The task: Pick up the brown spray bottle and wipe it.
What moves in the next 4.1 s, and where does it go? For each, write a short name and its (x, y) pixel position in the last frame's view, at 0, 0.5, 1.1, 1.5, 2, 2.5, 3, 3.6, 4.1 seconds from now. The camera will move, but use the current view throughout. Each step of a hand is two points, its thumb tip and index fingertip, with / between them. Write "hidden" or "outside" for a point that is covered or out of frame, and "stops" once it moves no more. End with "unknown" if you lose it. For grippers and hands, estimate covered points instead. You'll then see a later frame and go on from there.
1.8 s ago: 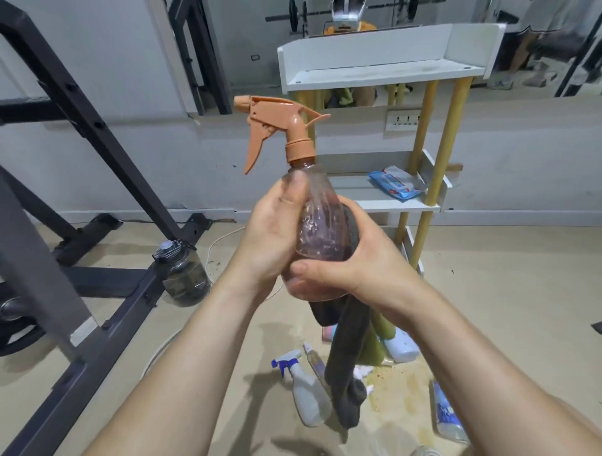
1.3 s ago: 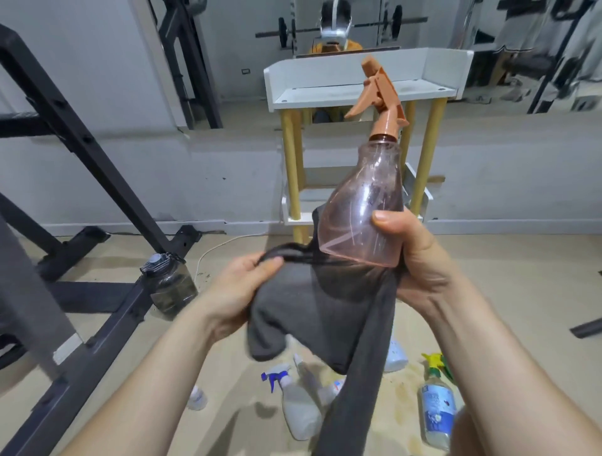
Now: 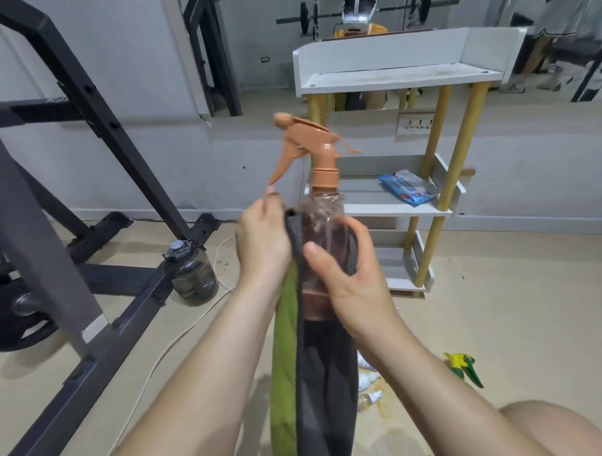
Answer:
brown translucent spray bottle: (324, 221) (325, 223) (357, 209) (334, 230) (368, 210) (334, 218) (317, 188) (283, 192) (317, 232)
grey and green cloth: (313, 348) (319, 318) (329, 344) (333, 328) (372, 351) (373, 337) (318, 341) (335, 368) (303, 367)
left hand: (279, 184)/(288, 218) (334, 191)/(344, 228) (326, 213)/(339, 219) (301, 227)/(336, 239) (365, 221)/(359, 211) (331, 209)/(347, 210) (316, 222)/(334, 225) (297, 206)/(291, 201) (295, 215)/(295, 210)
right hand: (301, 245)/(324, 218) (329, 223)/(327, 236) (333, 228)/(337, 223) (321, 241)/(322, 236) (351, 208)/(356, 235) (335, 208)/(340, 171) (298, 198)/(309, 149) (290, 223)/(310, 176) (358, 203)/(316, 219)

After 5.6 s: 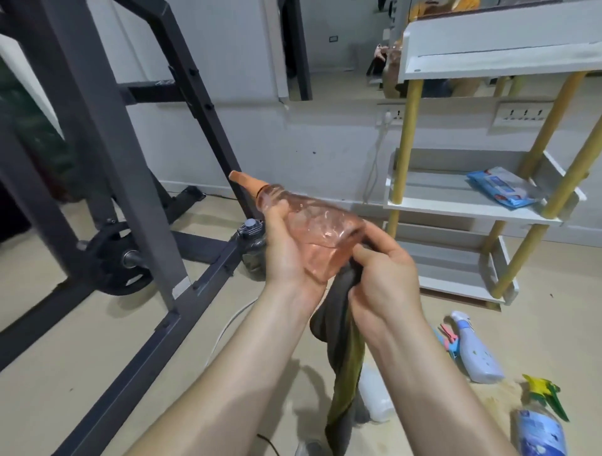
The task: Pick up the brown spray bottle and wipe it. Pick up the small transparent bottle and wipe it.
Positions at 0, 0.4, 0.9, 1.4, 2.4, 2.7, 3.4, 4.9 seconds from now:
brown translucent spray bottle: (306, 226) (265, 261) (238, 352) (249, 357) stops
grey and green cloth: (342, 343) (302, 356) (293, 375) (300, 386) (448, 441) outside outside outside
small transparent bottle with purple label: (419, 403) (419, 403) (419, 403) (419, 403) (419, 403) (419, 403) (427, 400) (533, 375)
left hand: (292, 196)/(325, 205) (263, 265)/(268, 245) (253, 356)/(246, 345) (260, 361)/(247, 354) (445, 373)/(427, 366) outside/(390, 446) (419, 399)/(414, 389) (520, 404)/(520, 364)
right hand: (347, 257)/(345, 221) (302, 286)/(290, 284) (314, 351)/(289, 322) (322, 376)/(306, 369) (468, 432)/(443, 375) outside/(472, 446) (481, 444)/(460, 436) (509, 408)/(518, 365)

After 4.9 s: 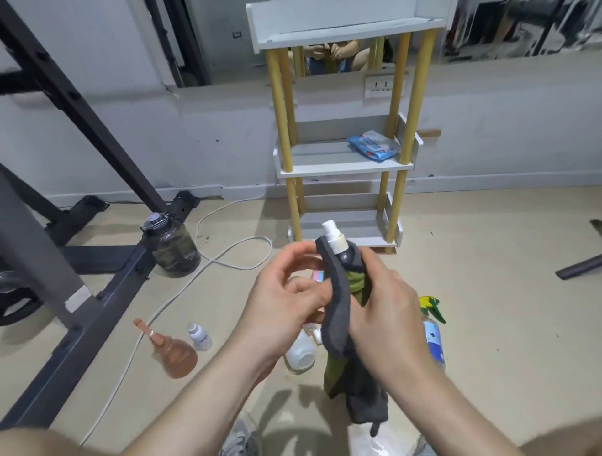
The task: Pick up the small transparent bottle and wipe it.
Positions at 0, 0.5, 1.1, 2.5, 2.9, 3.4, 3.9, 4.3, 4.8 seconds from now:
grey and green cloth: (346, 329) (320, 315) (317, 309) (302, 319) (300, 322) (301, 308) (299, 306) (306, 322) (310, 340)
small transparent bottle with purple label: (340, 254) (316, 249) (299, 256) (282, 289) (294, 268) (286, 271) (276, 274) (284, 254) (330, 272)
left hand: (337, 280)/(333, 249) (313, 249)/(330, 256) (285, 237)/(317, 258) (269, 228)/(293, 246) (264, 250)/(279, 250) (259, 235)/(275, 253) (277, 249)/(300, 256) (291, 251)/(303, 264) (293, 268)/(300, 286)
right hand: (337, 289)/(336, 252) (311, 303)/(305, 287) (323, 303)/(303, 305) (294, 332)/(282, 310) (316, 312)/(307, 289) (305, 306)/(298, 291) (292, 313)/(293, 301) (304, 322)/(316, 344) (328, 261)/(321, 263)

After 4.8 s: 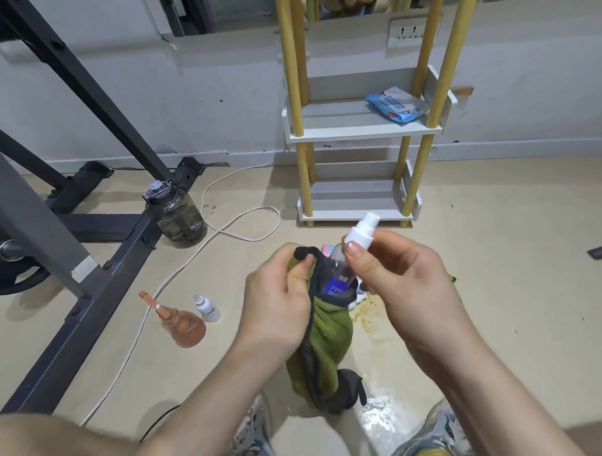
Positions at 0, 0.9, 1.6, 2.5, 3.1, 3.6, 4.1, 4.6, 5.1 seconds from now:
grey and green cloth: (322, 334) (332, 335) (337, 326) (351, 342) (344, 354) (348, 378) (339, 374) (335, 367) (336, 354)
small transparent bottle with purple label: (348, 259) (350, 260) (316, 239) (330, 261) (331, 276) (320, 296) (320, 304) (317, 291) (327, 272)
left hand: (304, 251)/(311, 272) (331, 244)/(330, 270) (320, 268)/(314, 220) (319, 246)/(309, 218) (335, 272)/(317, 262) (333, 268)/(299, 281) (326, 261)/(310, 293) (332, 263)/(321, 260) (333, 265)/(315, 220)
right hand: (346, 246)/(337, 248) (343, 263)/(341, 244) (333, 272)/(326, 309) (342, 264)/(324, 252) (317, 289)/(326, 248) (319, 296)/(318, 294) (319, 293)/(318, 295) (337, 277)/(320, 288) (358, 254)/(323, 278)

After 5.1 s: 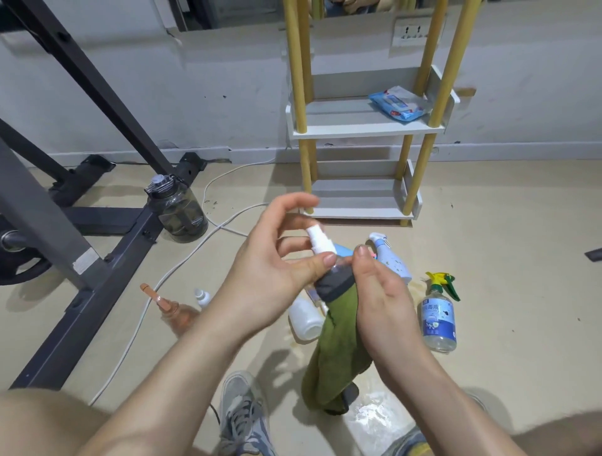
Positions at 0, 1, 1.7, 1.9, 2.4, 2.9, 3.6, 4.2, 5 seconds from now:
grey and green cloth: (337, 343) (305, 289) (309, 343) (313, 345) (317, 330) (328, 306) (317, 309) (316, 301) (310, 301)
small transparent bottle with purple label: (329, 263) (341, 265) (369, 331) (352, 314) (372, 318) (358, 273) (329, 300) (322, 284) (343, 263)
left hand: (336, 256)/(319, 212) (289, 220)/(312, 223) (346, 267)/(316, 289) (331, 253)/(289, 299) (318, 238)/(317, 267) (341, 260)/(343, 238) (329, 235)/(335, 248) (294, 214)/(324, 223) (312, 228)/(331, 217)
right hand: (360, 246)/(325, 269) (348, 238)/(325, 258) (325, 318)/(332, 331) (337, 316)/(324, 300) (349, 311)/(349, 325) (355, 242)/(356, 274) (333, 256)/(333, 318) (313, 305)/(331, 298) (343, 245)/(329, 280)

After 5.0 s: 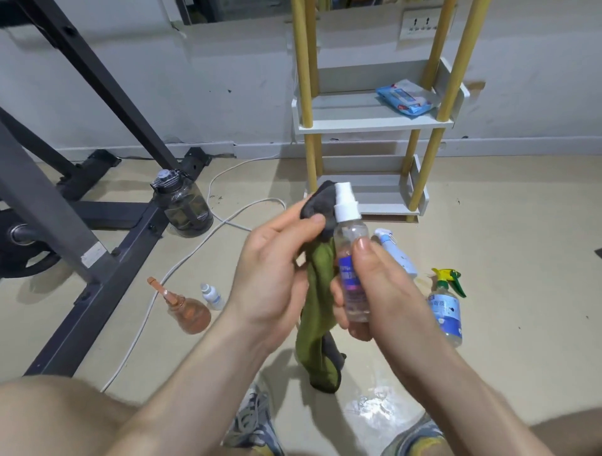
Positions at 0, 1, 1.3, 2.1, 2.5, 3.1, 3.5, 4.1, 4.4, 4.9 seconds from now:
grey and green cloth: (318, 296) (329, 322) (359, 334) (334, 345) (355, 354) (323, 327) (343, 345) (316, 325) (335, 342) (339, 348)
small transparent bottle with purple label: (352, 259) (331, 275) (356, 251) (304, 254) (309, 255) (297, 275) (328, 284) (305, 267) (323, 273) (321, 287)
left hand: (321, 223)/(340, 212) (323, 218)/(346, 258) (366, 272)/(379, 256) (314, 202)/(304, 218) (307, 206)/(277, 237) (307, 226)/(282, 264) (306, 261)/(314, 255) (297, 213)/(278, 254) (330, 261)/(331, 266) (341, 247)/(298, 278)
right hand: (352, 240)/(337, 276) (333, 259)/(351, 306) (366, 240)/(346, 264) (314, 270)/(309, 287) (305, 281)/(304, 244) (292, 314)/(298, 254) (313, 313)/(313, 292) (294, 280)/(303, 267) (292, 291)/(315, 305) (297, 294)/(316, 273)

